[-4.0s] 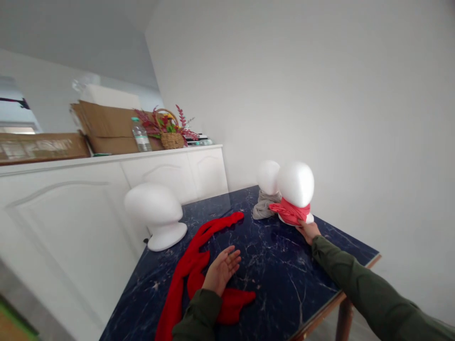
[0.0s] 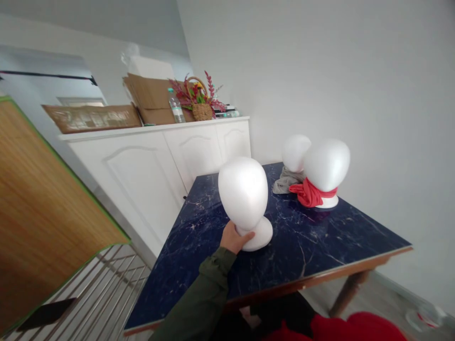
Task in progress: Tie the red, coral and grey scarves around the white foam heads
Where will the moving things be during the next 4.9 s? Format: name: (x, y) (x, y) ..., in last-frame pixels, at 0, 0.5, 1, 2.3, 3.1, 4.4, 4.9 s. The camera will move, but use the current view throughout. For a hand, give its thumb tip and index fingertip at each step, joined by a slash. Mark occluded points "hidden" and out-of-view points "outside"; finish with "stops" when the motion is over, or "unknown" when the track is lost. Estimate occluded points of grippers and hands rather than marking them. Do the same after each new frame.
red scarf: hidden hidden outside (281, 317) hidden (229, 256) (283, 164)

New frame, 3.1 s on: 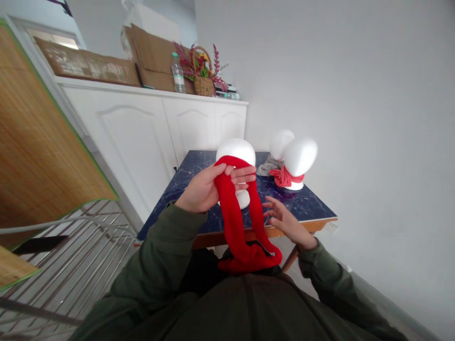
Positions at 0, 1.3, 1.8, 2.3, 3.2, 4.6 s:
red scarf: (233, 213) (221, 180) (259, 140) (234, 138) (240, 141) (261, 150)
left hand: (230, 166)/(233, 179) (90, 101)/(95, 108) (108, 103)/(117, 115) (179, 173)/(171, 169) (181, 148)/(186, 150) (163, 128)/(171, 131)
right hand: (268, 220)/(267, 198) (318, 231)/(313, 228) (349, 146)/(357, 153) unknown

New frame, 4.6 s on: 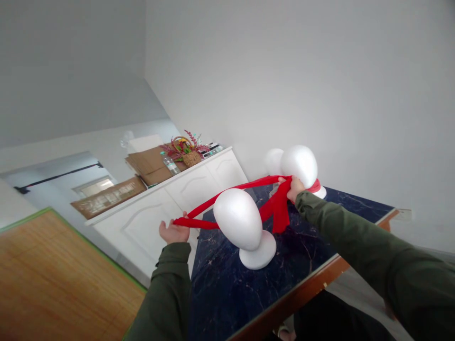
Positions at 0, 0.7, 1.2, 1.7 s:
red scarf: (259, 184) (276, 231) (273, 263) (266, 274)
left hand: (164, 222)/(173, 219) (206, 265)/(207, 252) (269, 298)/(268, 277) (255, 288)/(251, 280)

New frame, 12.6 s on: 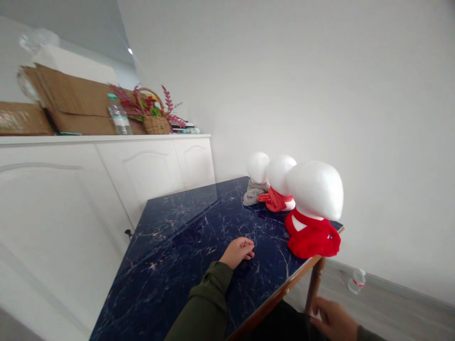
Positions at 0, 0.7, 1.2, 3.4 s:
red scarf: (313, 237) (309, 238) hidden (244, 237)
white foam head: (314, 196) (313, 196) hidden (212, 198)
left hand: (254, 246)/(253, 245) (253, 249)/(252, 247) (253, 247)/(252, 247) (211, 229)/(211, 223)
right hand: (314, 316)/(316, 316) (311, 215)/(315, 208) unknown

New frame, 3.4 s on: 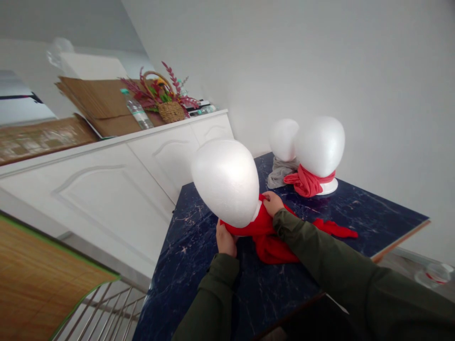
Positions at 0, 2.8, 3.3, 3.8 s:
red scarf: (264, 232) (281, 230) stops
white foam head: (227, 186) (173, 193) (173, 195) (171, 197)
left hand: (228, 220)/(229, 213) (255, 236)/(258, 222) unknown
right hand: (265, 200)/(260, 197) (204, 199)/(206, 204) (199, 208)/(201, 215) (210, 208)/(211, 207)

